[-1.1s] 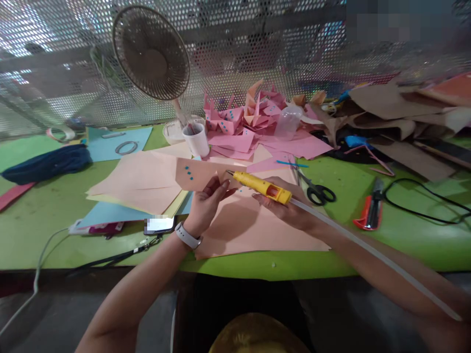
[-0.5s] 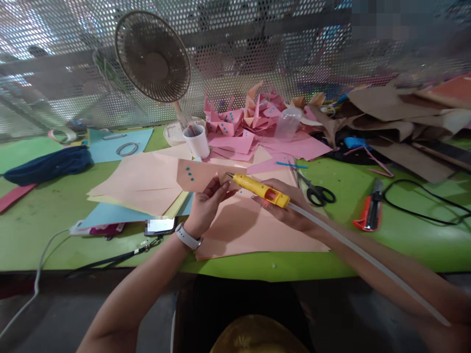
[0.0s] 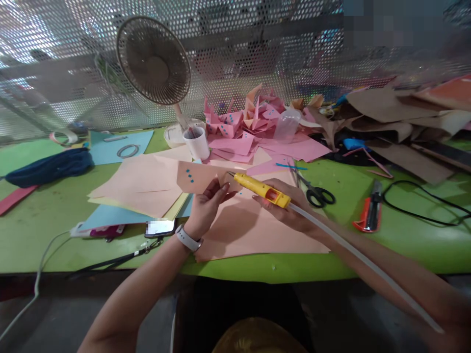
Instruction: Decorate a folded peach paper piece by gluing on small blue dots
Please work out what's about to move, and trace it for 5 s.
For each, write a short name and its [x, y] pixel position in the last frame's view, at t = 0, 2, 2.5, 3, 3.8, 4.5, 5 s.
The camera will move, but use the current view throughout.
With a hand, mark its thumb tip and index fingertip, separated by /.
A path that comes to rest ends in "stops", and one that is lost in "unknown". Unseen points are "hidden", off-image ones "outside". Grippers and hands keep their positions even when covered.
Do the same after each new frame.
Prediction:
folded peach paper piece: [207, 178] [192, 170] [190, 170] [190, 170] [191, 171] stops
yellow hot glue gun: [263, 191] [357, 170] [358, 174] stops
metal tweezers: [294, 175] [294, 175] [292, 174] [279, 178] [278, 170] [259, 177] [254, 181]
left hand: [230, 186]/[230, 178] [215, 174]/[212, 170] [212, 174]/[209, 169] [210, 175]/[208, 170] [210, 175]/[209, 171] stops
right hand: [256, 200]/[256, 190] [359, 172]/[354, 164] [298, 186]/[296, 188] [285, 177]/[284, 167] [257, 177]/[257, 178] [240, 179]/[238, 179] [237, 186]/[234, 180]

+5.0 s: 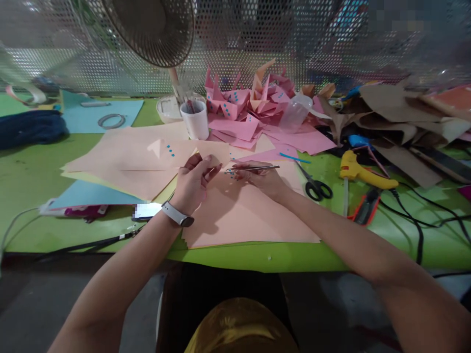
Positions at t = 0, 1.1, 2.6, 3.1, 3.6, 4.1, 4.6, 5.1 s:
metal tweezers: [255, 169] [256, 165] [290, 136] [274, 150] [262, 163] [259, 170] [258, 174] [259, 175]
right hand: [238, 172]/[235, 166] [239, 169]/[235, 164] [275, 127]/[267, 137] [255, 148]/[255, 151] [247, 163]/[246, 164] [242, 172]/[241, 171] [242, 174]/[239, 174] [242, 175]/[239, 175]

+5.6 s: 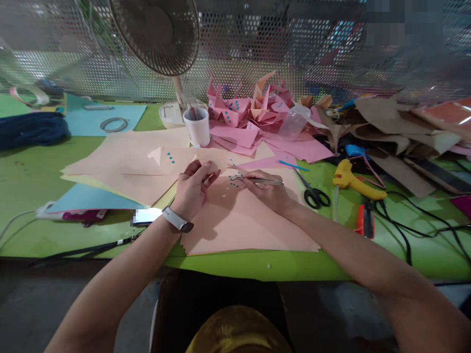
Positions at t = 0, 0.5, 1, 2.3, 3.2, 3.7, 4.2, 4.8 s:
folded peach paper piece: [191, 157] [191, 157] [192, 158] [217, 169] stops
metal tweezers: [259, 180] [258, 181] [259, 183] [282, 181] [281, 181] [279, 169] stops
left hand: [213, 164]/[208, 161] [213, 164]/[208, 163] [214, 165]/[207, 165] [239, 179]/[236, 179] stops
right hand: [243, 180]/[240, 179] [244, 183]/[241, 181] [243, 183]/[240, 182] [258, 175]/[251, 176] [258, 177]/[250, 176] [260, 165]/[259, 165] stops

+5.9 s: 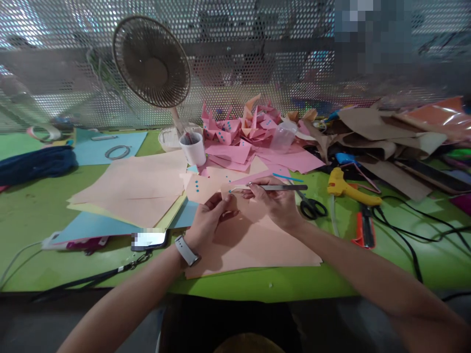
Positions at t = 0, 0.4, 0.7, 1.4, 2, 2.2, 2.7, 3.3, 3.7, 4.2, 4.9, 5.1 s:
folded peach paper piece: [212, 187] [211, 187] [213, 187] [213, 186] [215, 186] [219, 186] [185, 176] [188, 178] [187, 178] stops
metal tweezers: [271, 187] [274, 186] [271, 188] [274, 186] [268, 203] [273, 204] [270, 186] [257, 197] [260, 189] [276, 169] [253, 159] [248, 164]
small blue dot: [230, 191] [229, 191] [230, 193] [230, 192] [230, 192] [231, 189] [191, 171] [197, 173] [196, 173] [193, 173] stops
left hand: [233, 197]/[231, 197] [233, 196]/[232, 196] [235, 197]/[234, 196] [235, 198]/[230, 199] [233, 197]/[232, 193] [236, 200]/[233, 196] [203, 180]/[199, 178] [208, 183]/[204, 181] [207, 183]/[203, 182] [204, 182]/[200, 183] [202, 180]/[198, 183] [202, 180]/[195, 185]
right hand: [251, 186]/[249, 186] [254, 184]/[253, 184] [251, 187]/[250, 185] [254, 185]/[254, 185] [241, 196]/[242, 187] [245, 193]/[245, 182] [250, 184]/[245, 185] [242, 198]/[242, 201] [245, 187]/[243, 190] [267, 163]/[258, 172] [240, 163]/[241, 168] [235, 166]/[235, 169]

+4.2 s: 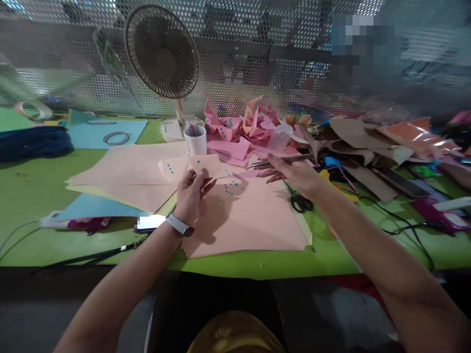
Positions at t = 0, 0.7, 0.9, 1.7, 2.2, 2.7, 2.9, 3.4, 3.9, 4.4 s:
metal tweezers: [276, 162] [254, 146] [248, 151] [245, 151] [246, 152] [254, 141] [246, 138] [259, 144] [275, 192] [266, 211]
right hand: [268, 157]/[258, 165] [242, 157]/[241, 161] [236, 160]/[235, 163] [234, 161]/[234, 166] [236, 162]/[234, 166] [243, 152]/[240, 156] [235, 157]/[232, 160] [241, 165]/[242, 170] [257, 193]/[250, 187] [331, 192]/[329, 177]

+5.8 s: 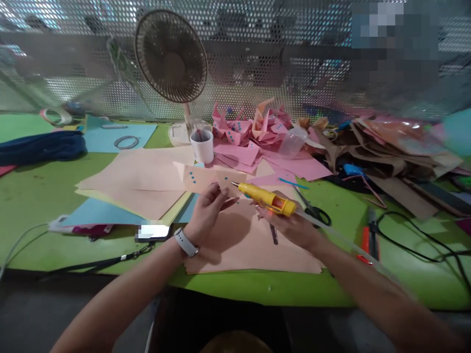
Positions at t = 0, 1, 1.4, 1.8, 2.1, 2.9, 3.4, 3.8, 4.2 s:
folded peach paper piece: [210, 179] [211, 180] [212, 180] [212, 181] [212, 180] [211, 179] [200, 175] [195, 176] [194, 174]
yellow hot glue gun: [268, 198] [265, 200] [263, 201] [263, 202] [263, 202] [336, 190] [353, 191] [350, 195] [363, 202]
small blue dot: [226, 178] [229, 180] [229, 180] [229, 180] [230, 181] [226, 177] [216, 170] [212, 171] [208, 169]
left hand: [231, 190]/[233, 188] [233, 192]/[235, 190] [233, 192]/[235, 191] [233, 192]/[235, 192] [234, 192]/[236, 189] [231, 189]/[233, 185] [224, 185]/[218, 189] [222, 183]/[218, 182] [218, 183]/[215, 182]
right hand: [259, 212]/[256, 201] [259, 212]/[254, 207] [259, 213]/[254, 205] [260, 213]/[256, 206] [259, 214]/[256, 207] [307, 196]/[313, 189] [348, 202]/[352, 184] [354, 202]/[353, 190] [267, 219]/[280, 222]

